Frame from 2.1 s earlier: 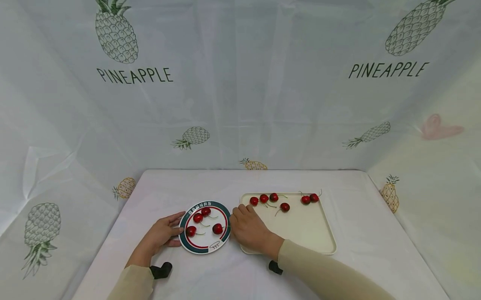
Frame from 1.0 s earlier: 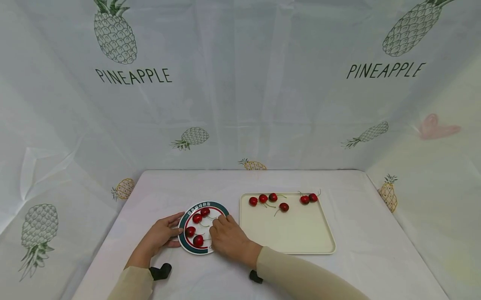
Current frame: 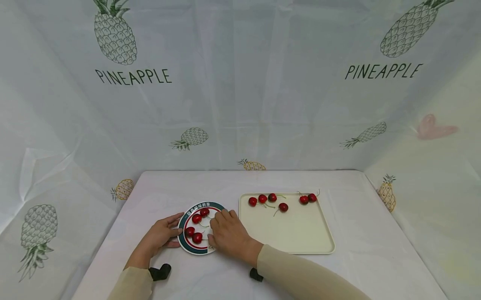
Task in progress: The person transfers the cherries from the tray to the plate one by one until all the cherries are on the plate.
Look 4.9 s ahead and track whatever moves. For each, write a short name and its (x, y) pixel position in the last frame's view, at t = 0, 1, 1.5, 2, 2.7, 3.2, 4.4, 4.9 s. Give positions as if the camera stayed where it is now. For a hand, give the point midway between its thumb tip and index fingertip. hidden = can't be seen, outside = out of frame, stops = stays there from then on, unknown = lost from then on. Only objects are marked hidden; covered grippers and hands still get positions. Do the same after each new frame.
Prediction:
red cherry: (253, 202) (253, 202) (253, 202) (253, 202) (252, 203) (250, 199) (229, 204) (215, 211)
right hand: (212, 234) (251, 205) (264, 204) (264, 206) (265, 206) (265, 204) (243, 208) (229, 215)

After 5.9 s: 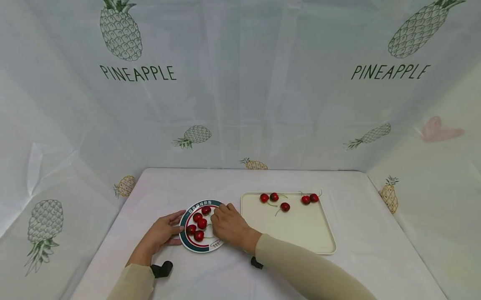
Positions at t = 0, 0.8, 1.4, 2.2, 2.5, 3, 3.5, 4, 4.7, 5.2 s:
right hand: (217, 225) (217, 226) (219, 224) (252, 213) (266, 212) (277, 210) (289, 214) (303, 219) (300, 217) (299, 214)

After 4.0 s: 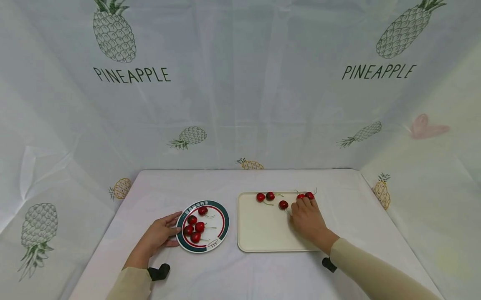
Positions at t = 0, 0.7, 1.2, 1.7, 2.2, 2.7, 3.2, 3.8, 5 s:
red cherry: (283, 204) (282, 206) (280, 204) (270, 203) (259, 203) (249, 204) (232, 208) (209, 215) (207, 218)
right hand: (298, 217) (296, 216) (295, 212) (284, 211) (272, 211) (261, 211) (244, 215) (220, 221) (223, 220)

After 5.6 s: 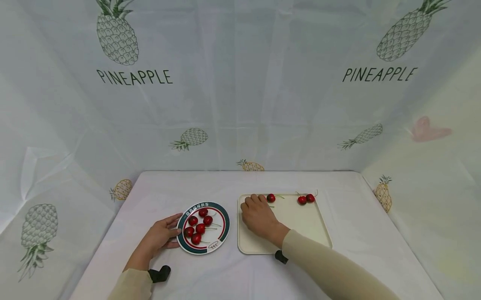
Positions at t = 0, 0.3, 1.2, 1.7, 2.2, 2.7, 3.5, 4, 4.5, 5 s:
red cherry: (262, 197) (262, 197) (262, 197) (261, 199) (259, 198) (251, 200) (236, 202) (216, 206) (212, 210) (213, 211)
right hand: (246, 214) (261, 211) (278, 207) (277, 207) (274, 207) (268, 211) (251, 213) (230, 217) (225, 219) (224, 224)

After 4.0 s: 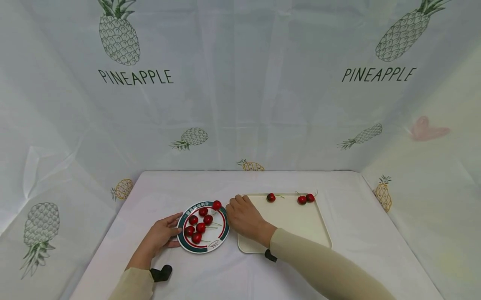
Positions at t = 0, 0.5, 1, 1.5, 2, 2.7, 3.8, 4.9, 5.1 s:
right hand: (231, 216) (225, 218) (224, 223) (224, 222) (240, 213) (282, 202) (287, 199) (284, 199) (282, 199)

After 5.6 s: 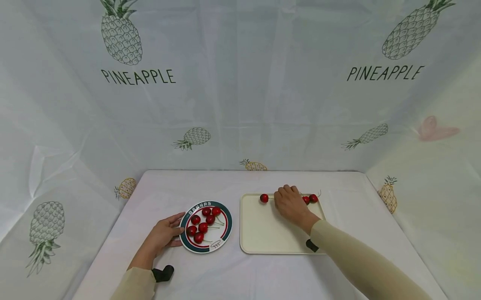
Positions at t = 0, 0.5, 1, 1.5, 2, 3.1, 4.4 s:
red cherry: (264, 198) (253, 201) (235, 205) (213, 223) (209, 238) stops
right hand: (281, 202) (269, 205) (251, 208) (230, 224) (223, 233) (240, 213) (328, 191)

